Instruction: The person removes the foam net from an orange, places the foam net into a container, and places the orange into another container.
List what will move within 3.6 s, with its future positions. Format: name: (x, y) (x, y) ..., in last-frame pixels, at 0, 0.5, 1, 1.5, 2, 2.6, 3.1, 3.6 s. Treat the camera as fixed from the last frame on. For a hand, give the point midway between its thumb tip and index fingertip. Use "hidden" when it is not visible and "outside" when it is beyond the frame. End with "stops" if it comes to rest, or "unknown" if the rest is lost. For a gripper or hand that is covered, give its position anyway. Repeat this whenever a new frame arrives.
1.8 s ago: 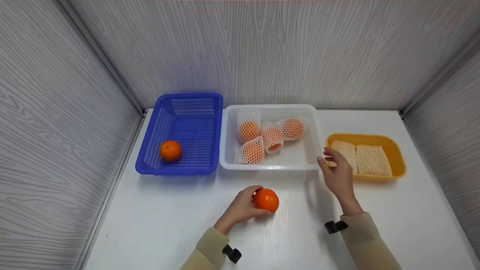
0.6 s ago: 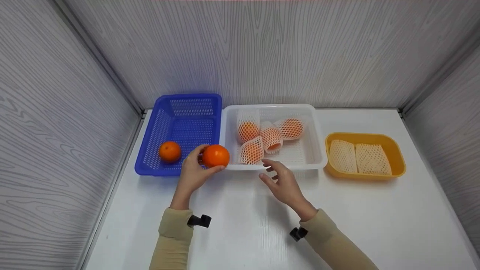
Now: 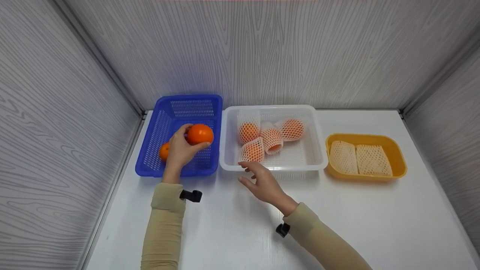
orange: (200, 136) (194, 131) (192, 131) (191, 133) (195, 139) (196, 145) (191, 141) hidden
left hand: (198, 130) (191, 125) (189, 124) (189, 126) (193, 132) (192, 138) (191, 129) (204, 125)
right hand: (236, 167) (220, 172) (213, 176) (214, 179) (214, 180) (214, 183) (214, 182) (231, 164)

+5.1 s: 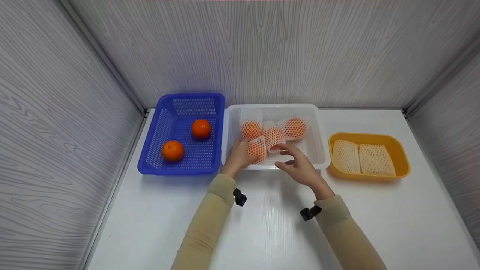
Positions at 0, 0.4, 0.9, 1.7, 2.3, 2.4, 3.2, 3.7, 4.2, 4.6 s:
orange: (257, 151) (259, 150) (257, 145) (271, 154) (275, 178) (275, 181) (275, 197) (274, 199) stops
white foam net: (257, 149) (260, 149) (258, 143) (272, 151) (275, 174) (275, 179) (275, 198) stops
left hand: (251, 144) (255, 145) (254, 142) (265, 150) (269, 172) (268, 176) (268, 191) stops
right hand: (272, 151) (273, 151) (276, 155) (277, 150) (280, 171) (279, 175) (274, 193) stops

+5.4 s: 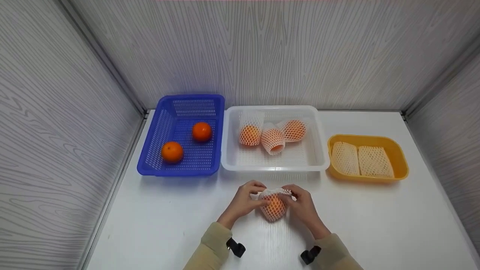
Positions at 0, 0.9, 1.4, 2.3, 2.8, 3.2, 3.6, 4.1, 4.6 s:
white foam net: (274, 203) (274, 201) (274, 203) (275, 202) (274, 198) (276, 196) (280, 186) (287, 180) (319, 161)
right hand: (275, 189) (276, 193) (274, 196) (275, 194) (275, 191) (275, 191) (278, 184) (286, 179) (321, 163)

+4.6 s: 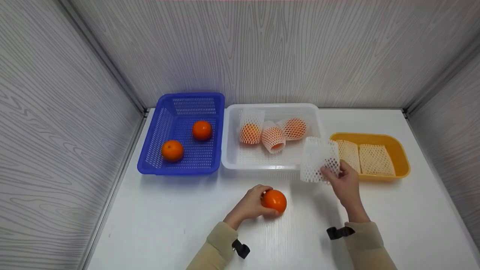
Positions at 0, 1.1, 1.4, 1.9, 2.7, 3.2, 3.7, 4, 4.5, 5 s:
orange: (274, 202) (275, 203) (275, 203) (275, 203) (275, 203) (269, 198) (258, 185) (243, 173) (214, 153) (198, 139)
white foam net: (319, 160) (375, 154) (374, 156) (372, 154) (376, 156) stops
left hand: (273, 197) (274, 198) (273, 199) (274, 199) (274, 199) (269, 193) (257, 179) (241, 167) (212, 146) (196, 132)
right hand: (322, 162) (383, 151) (382, 153) (368, 157) (361, 144) (332, 144) (300, 149) (282, 154) (260, 162) (242, 167)

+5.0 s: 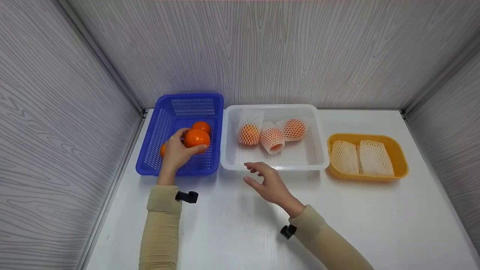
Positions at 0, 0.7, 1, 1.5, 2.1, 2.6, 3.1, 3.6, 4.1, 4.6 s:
orange: (197, 140) (189, 133) (189, 134) (194, 145) stops
left hand: (195, 133) (186, 125) (187, 127) (192, 138) (192, 141) (189, 133) (195, 131) (212, 138) (227, 153) (229, 163)
right hand: (241, 168) (223, 173) (219, 175) (214, 179) (213, 182) (223, 172) (247, 156) (269, 145) (284, 132) (290, 126)

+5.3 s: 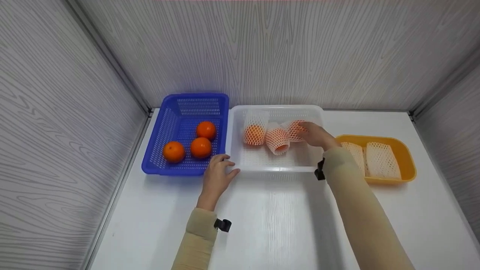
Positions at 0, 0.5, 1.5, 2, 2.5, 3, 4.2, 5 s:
orange: (299, 131) (301, 136) (300, 145) (300, 149) (302, 144) (307, 135) (278, 188) (272, 200)
white foam net: (295, 131) (298, 137) (298, 146) (299, 149) (300, 146) (305, 135) (282, 192) (274, 205)
left hand: (234, 163) (234, 164) (234, 164) (234, 164) (234, 164) (234, 164) (235, 168) (265, 195)
right hand: (294, 125) (296, 129) (295, 141) (298, 144) (299, 141) (303, 130) (279, 183) (274, 195)

